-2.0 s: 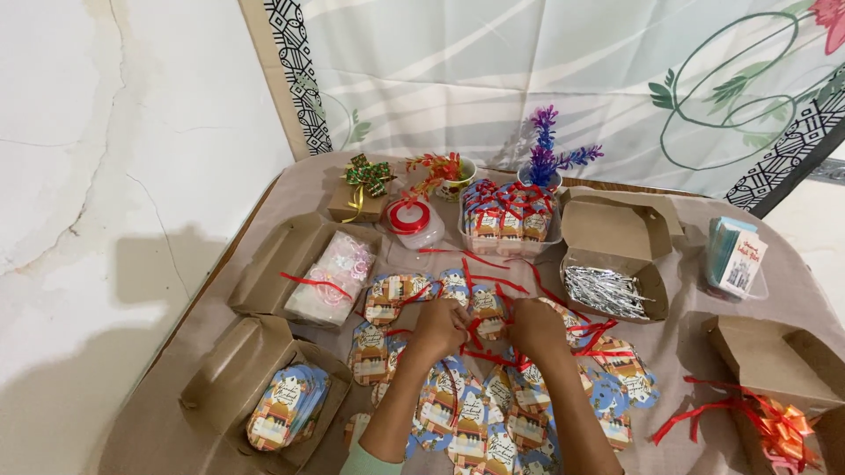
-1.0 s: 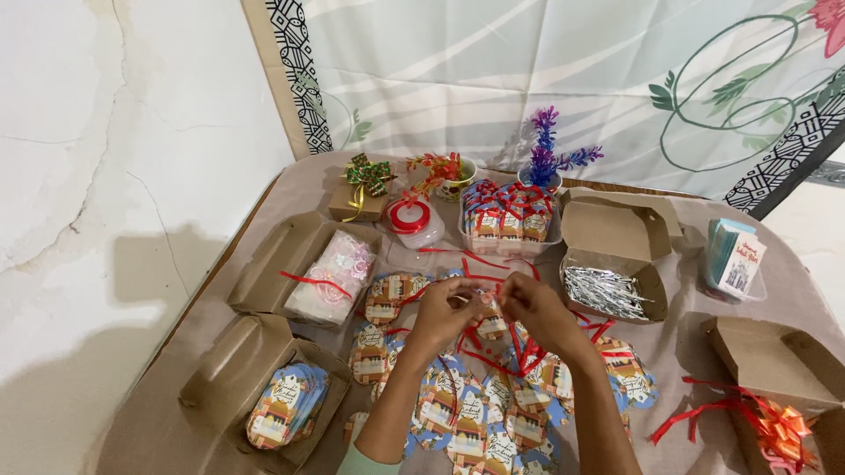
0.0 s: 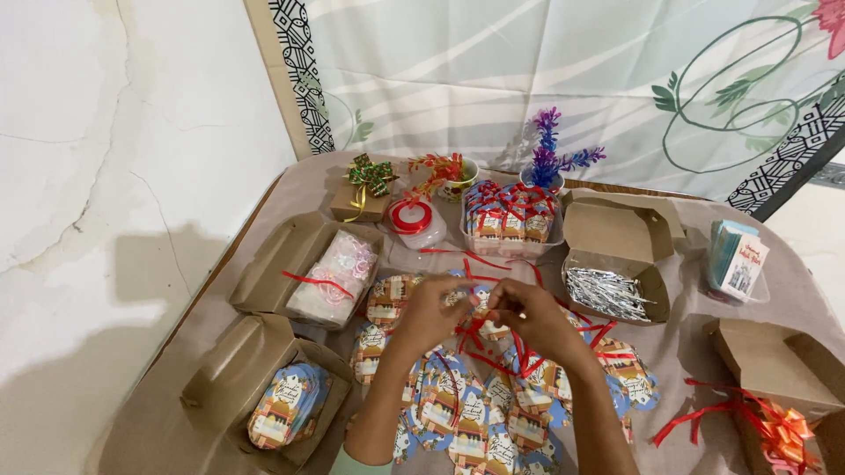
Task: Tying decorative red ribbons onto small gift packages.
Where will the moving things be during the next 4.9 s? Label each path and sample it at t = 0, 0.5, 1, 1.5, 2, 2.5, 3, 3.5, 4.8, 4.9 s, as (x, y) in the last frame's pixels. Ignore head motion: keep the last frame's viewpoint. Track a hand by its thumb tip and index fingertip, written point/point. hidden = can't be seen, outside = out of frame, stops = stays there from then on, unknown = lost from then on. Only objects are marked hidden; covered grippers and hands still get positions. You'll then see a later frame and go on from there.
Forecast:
thin red ribbon: (479, 317) (478, 317) (480, 323) (470, 303) (468, 292) (471, 282) stops
left hand: (470, 297)/(477, 280) (473, 300)/(480, 316) (483, 316)/(486, 322) (468, 291)/(470, 297) (450, 272)/(456, 277) (453, 267)/(458, 275) (462, 275)/(463, 271) (464, 275)/(462, 269) (470, 278)/(464, 277) (471, 280)/(467, 278)
right hand: (489, 319)/(487, 311) (487, 315)/(484, 311) (483, 320)/(482, 317) (491, 314)/(487, 315) (477, 310)/(481, 315) (487, 291)/(485, 298) (486, 282)/(481, 280) (482, 285)/(478, 278) (477, 285)/(477, 278) (472, 285)/(475, 278)

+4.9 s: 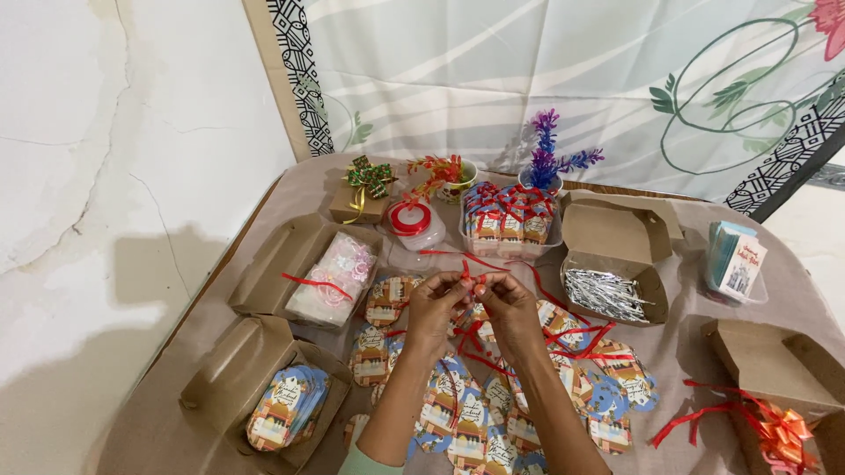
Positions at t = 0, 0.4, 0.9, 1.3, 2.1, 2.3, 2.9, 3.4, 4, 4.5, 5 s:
thin red ribbon: (471, 282) (473, 288) (472, 294) (472, 295) (477, 297) (477, 299) (475, 302) (472, 299) (473, 294) stops
left hand: (469, 282)/(465, 280) (472, 288)/(464, 283) (470, 291)/(465, 289) (472, 291)/(469, 290) (481, 300)/(477, 294) (479, 299)/(475, 293) (468, 297)/(465, 291) (478, 302)/(471, 290) (472, 298)/(473, 287) stops
right hand: (469, 287)/(472, 280) (468, 290)/(474, 283) (468, 294)/(471, 286) (469, 294)/(471, 290) (470, 304)/(468, 283) (474, 302)/(475, 293) (471, 299)/(469, 295) (469, 302)/(470, 296) (474, 297)/(477, 294) stops

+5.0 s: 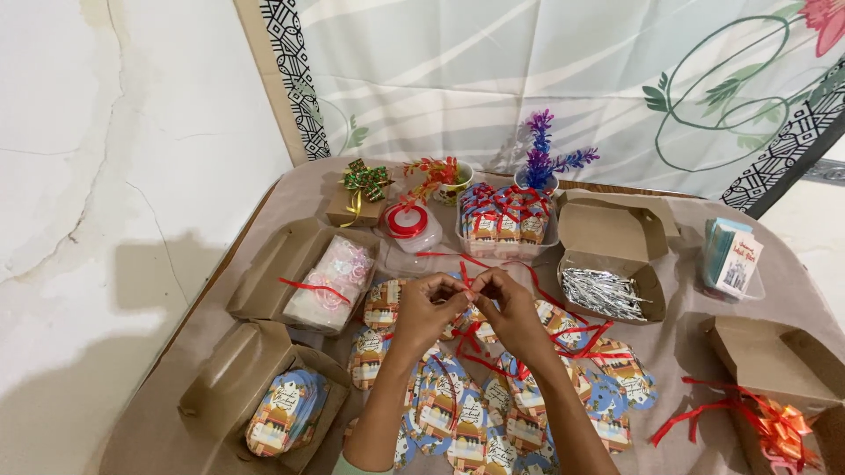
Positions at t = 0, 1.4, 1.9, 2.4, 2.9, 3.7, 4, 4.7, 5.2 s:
thin red ribbon: (470, 293) (477, 293) (478, 290) (478, 285) (477, 284) (474, 288) (481, 294) (488, 300) (477, 297)
left hand: (471, 295)/(470, 290) (478, 298)/(477, 292) (477, 295)/(475, 292) (472, 287)/(465, 283) (468, 277)/(463, 277) (472, 293)/(460, 275) (482, 302)/(474, 282) (486, 308)/(485, 298) (478, 300)/(478, 293)
right hand: (473, 299)/(472, 292) (481, 291)/(474, 280) (482, 290)/(480, 288) (487, 289)/(485, 289) (488, 292)/(480, 289) (485, 297)/(480, 297) stops

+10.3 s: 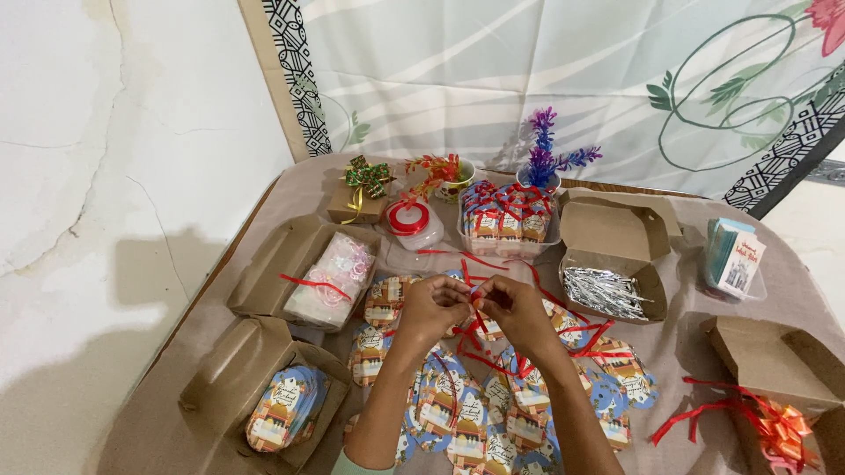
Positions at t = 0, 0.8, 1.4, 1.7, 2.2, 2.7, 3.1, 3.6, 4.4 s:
thin red ribbon: (474, 300) (473, 293) (478, 318) stops
silver twist tie: hidden hidden hidden hidden hidden hidden (606, 255) (469, 286) (456, 285)
left hand: (470, 312)/(470, 291) (462, 309)/(469, 281) (451, 308)/(455, 296) (446, 311)/(444, 302) (448, 320)/(447, 302) (446, 323)/(441, 315) (451, 316)/(445, 310) (474, 293)/(470, 288) (460, 283)/(460, 288)
right hand: (475, 305)/(475, 300) (484, 298)/(481, 300) (503, 301)/(503, 294) (585, 286)/(592, 274) (605, 300)/(609, 296) (610, 293)/(609, 289) (604, 265)/(606, 261) (475, 296)/(475, 288) (465, 300)/(464, 294)

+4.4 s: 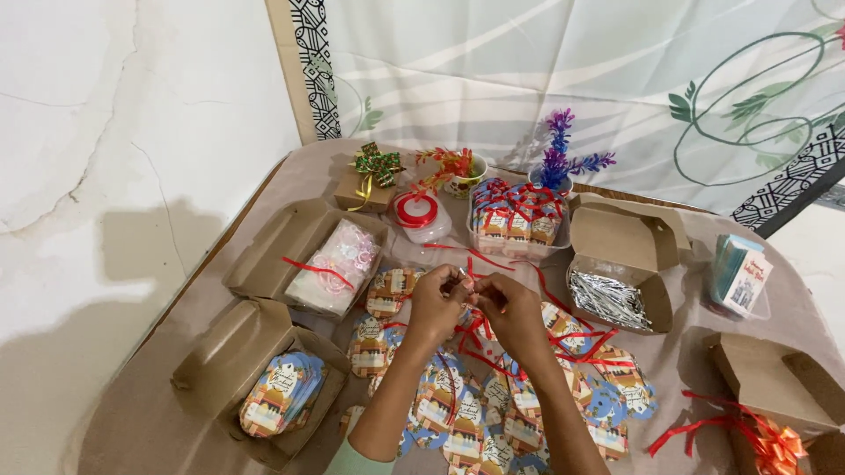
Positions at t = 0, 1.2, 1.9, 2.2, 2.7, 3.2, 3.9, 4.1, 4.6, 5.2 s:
thin red ribbon: (475, 321) (483, 314) (481, 294) (485, 292) (484, 291) (497, 303) (490, 306) (489, 304) stops
silver twist tie: (466, 281) (496, 284) (479, 290) (480, 288) stops
left hand: (469, 279)/(469, 284) (461, 332)/(463, 329) (473, 294)/(472, 280) (480, 293)/(475, 275) (483, 288)/(472, 274) (494, 304)/(488, 289) (496, 305)/(490, 284) (492, 307)/(490, 287) (482, 297)/(486, 277) (481, 298)/(482, 282)
right hand: (474, 297)/(474, 291) (496, 297)/(493, 294) (483, 303)/(485, 292) (482, 300)/(492, 286) (480, 301)/(488, 284) (493, 304)/(488, 293) (486, 302)/(487, 289) (488, 297)/(489, 287) stops

